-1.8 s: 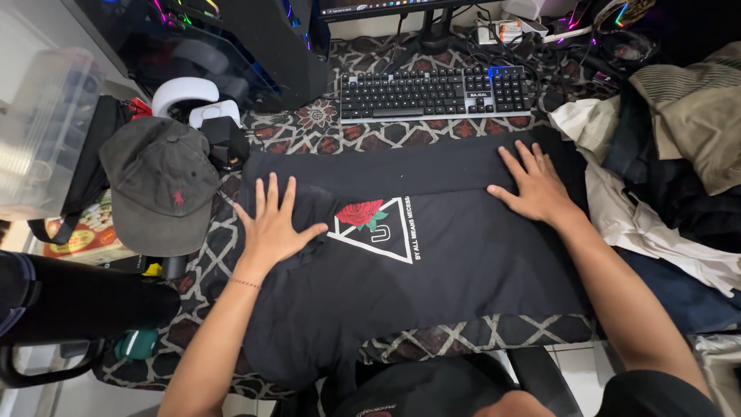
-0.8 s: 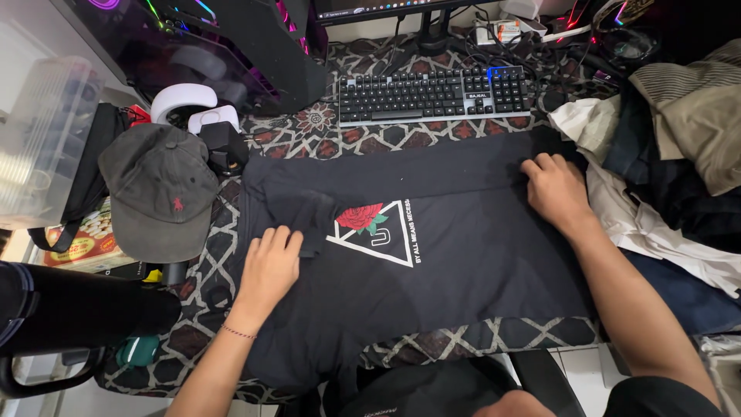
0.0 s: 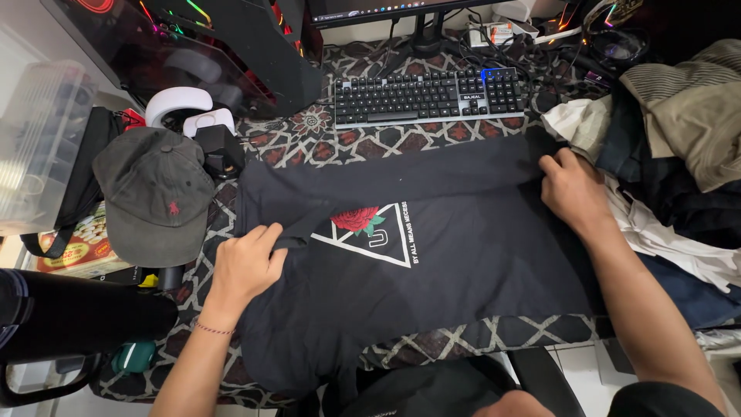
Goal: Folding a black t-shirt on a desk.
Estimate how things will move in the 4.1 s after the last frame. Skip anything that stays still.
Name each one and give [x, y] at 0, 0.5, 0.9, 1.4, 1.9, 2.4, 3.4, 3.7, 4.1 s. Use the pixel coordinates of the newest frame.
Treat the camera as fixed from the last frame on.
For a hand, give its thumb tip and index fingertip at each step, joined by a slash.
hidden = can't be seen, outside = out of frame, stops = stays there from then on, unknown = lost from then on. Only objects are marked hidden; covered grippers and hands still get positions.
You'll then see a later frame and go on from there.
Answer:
left hand: [282, 247]/[279, 229] [289, 275]/[290, 259] [269, 262]/[270, 251] [265, 283]/[270, 275] [304, 238]/[290, 203] [288, 247]/[250, 205] [339, 189]/[327, 153] [339, 191]/[326, 155] [342, 192]/[337, 157]
right hand: [549, 177]/[544, 165] [551, 190]/[546, 182] [525, 203]/[521, 189] [525, 206]/[524, 197] [493, 180]/[500, 160] [499, 171]/[516, 138] [497, 163]/[514, 132] stops

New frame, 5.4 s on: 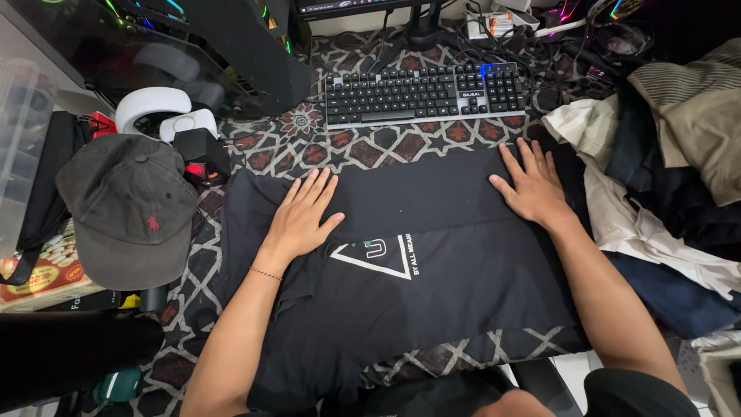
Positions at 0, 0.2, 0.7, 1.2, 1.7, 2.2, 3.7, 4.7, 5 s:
left hand: [341, 216]/[334, 177] [341, 214]/[334, 177] [341, 214]/[334, 178] [341, 214]/[334, 178] [341, 215]/[334, 179] [362, 228]/[363, 190] [474, 226]/[483, 184] [262, 304]/[241, 282] [242, 284]/[221, 271]
right hand: [492, 178]/[503, 144] [491, 178]/[503, 144] [491, 178]/[502, 144] [491, 178]/[501, 144] [490, 179]/[501, 145] [459, 198]/[458, 162] [513, 169]/[529, 137] [318, 285]/[298, 279] [311, 273]/[301, 265]

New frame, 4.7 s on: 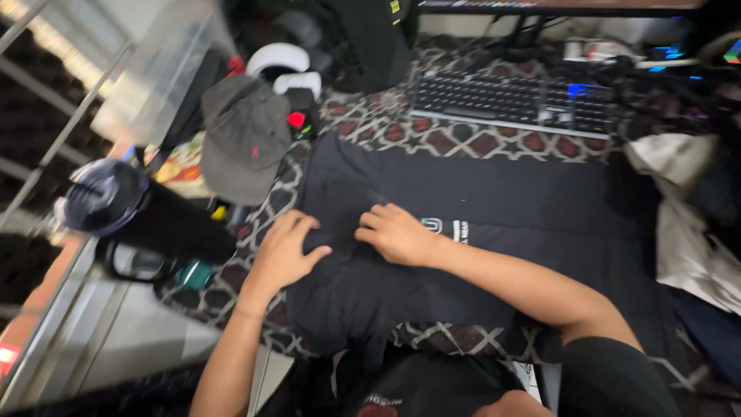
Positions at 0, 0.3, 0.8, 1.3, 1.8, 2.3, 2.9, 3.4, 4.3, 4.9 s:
black t-shirt with rose print: [463, 236] [466, 241] [465, 238] [463, 234] [460, 235] [470, 250] [469, 243] [469, 243] [452, 234] [451, 247]
left hand: [325, 247]/[314, 224] [310, 228]/[297, 212] [320, 233]/[318, 221] [307, 197]/[306, 194] [309, 201]/[312, 186] [362, 175]/[357, 149] [368, 191]/[351, 154] [559, 395]/[623, 401] [312, 271]/[314, 243] [314, 252]/[318, 223]
right hand: [375, 248]/[360, 236] [373, 233]/[368, 223] [375, 227]/[371, 222] [375, 225]/[370, 222] [375, 244]/[368, 243] [435, 223]/[430, 194] [596, 208]/[622, 180] [589, 203]/[611, 177] [369, 240]/[361, 229] [366, 219]/[361, 195]

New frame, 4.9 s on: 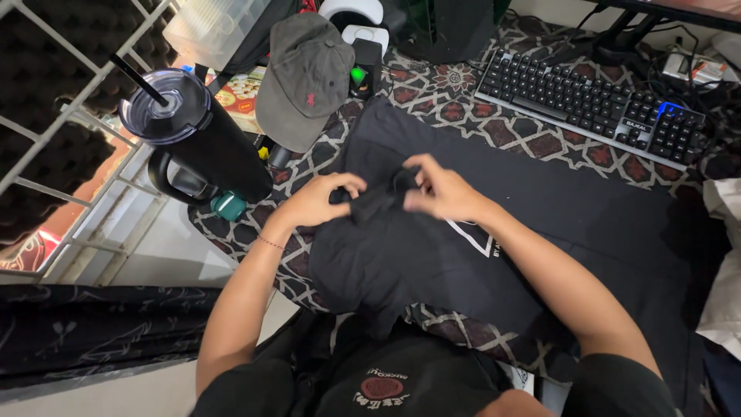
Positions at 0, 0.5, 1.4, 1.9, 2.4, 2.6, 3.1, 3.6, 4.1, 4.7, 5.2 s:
black t-shirt with rose print: [491, 243] [486, 238] [508, 247] [509, 248] [512, 247] [518, 255] [514, 255] [514, 255] [506, 254] stops
left hand: [351, 213]/[362, 185] [364, 120]/[358, 124] [438, 193]/[457, 151] [478, 204]/[490, 161] [522, 211]/[536, 172] [553, 223]/[574, 183] [548, 241]/[571, 202] [412, 328]/[427, 285] [390, 325]/[417, 298] [376, 320]/[385, 307] [370, 327]/[378, 308]
right hand: [412, 193]/[412, 167] [428, 147]/[441, 122] [511, 210]/[524, 181] [604, 236]/[633, 201] [622, 239]/[657, 206] [629, 244]/[664, 211] [649, 270]/[680, 241] [652, 416]/[659, 380] outside/[696, 409] outside/[696, 406] [704, 416]/[707, 409]

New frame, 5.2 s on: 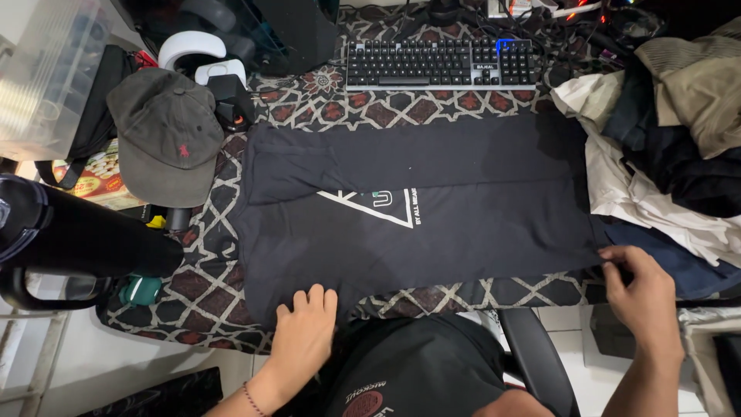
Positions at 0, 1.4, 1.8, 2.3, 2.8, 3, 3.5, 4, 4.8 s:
black t-shirt with rose print: [415, 208] [414, 192] [413, 183] [418, 178] [418, 168] [418, 171] [420, 179] [418, 177] [417, 185]
left hand: [324, 329]/[323, 308] [273, 269]/[287, 241] [289, 197]/[293, 179] [291, 168]/[293, 158] [289, 183]/[279, 155] [266, 227]/[235, 213] [263, 251]/[252, 238] [241, 240]/[243, 241] [255, 213]/[240, 199]
right hand: [608, 262]/[608, 256] [619, 224]/[617, 223] [614, 203]/[617, 207] [610, 211]/[617, 205] [590, 181]/[611, 170] [593, 216]/[624, 183] [588, 227]/[611, 201] [595, 217]/[607, 196] [530, 197]/[534, 173]

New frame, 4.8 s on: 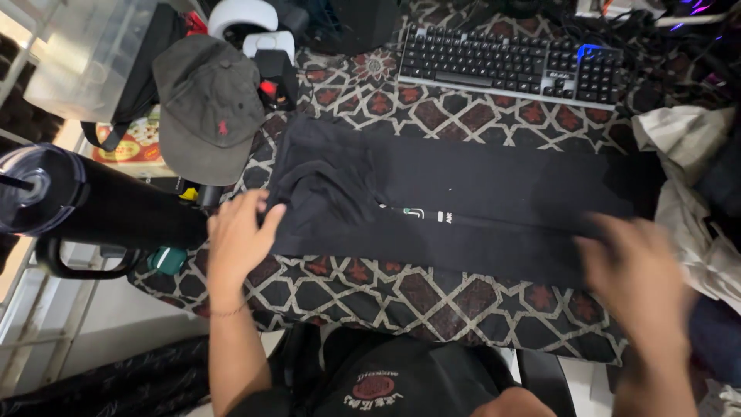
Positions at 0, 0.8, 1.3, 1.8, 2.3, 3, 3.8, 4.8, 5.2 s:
black t-shirt with rose print: [452, 203] [457, 202] [458, 198] [448, 195] [449, 192] [432, 198] [427, 199] [437, 204] [444, 202]
left hand: [280, 212]/[267, 195] [307, 186]/[305, 171] [289, 179]/[283, 161] [291, 158]/[283, 134] [298, 161]/[288, 160] [301, 185]/[299, 158] [308, 259]/[258, 206] [326, 224]/[301, 186] [327, 217]/[306, 179]
right hand: [580, 246]/[591, 220] [349, 190]/[346, 166] [364, 164]/[357, 149] [366, 160]/[364, 141] [361, 160]/[367, 146] [340, 179]/[335, 147] [334, 234]/[316, 183] [343, 251]/[324, 192] [357, 194]/[353, 155]

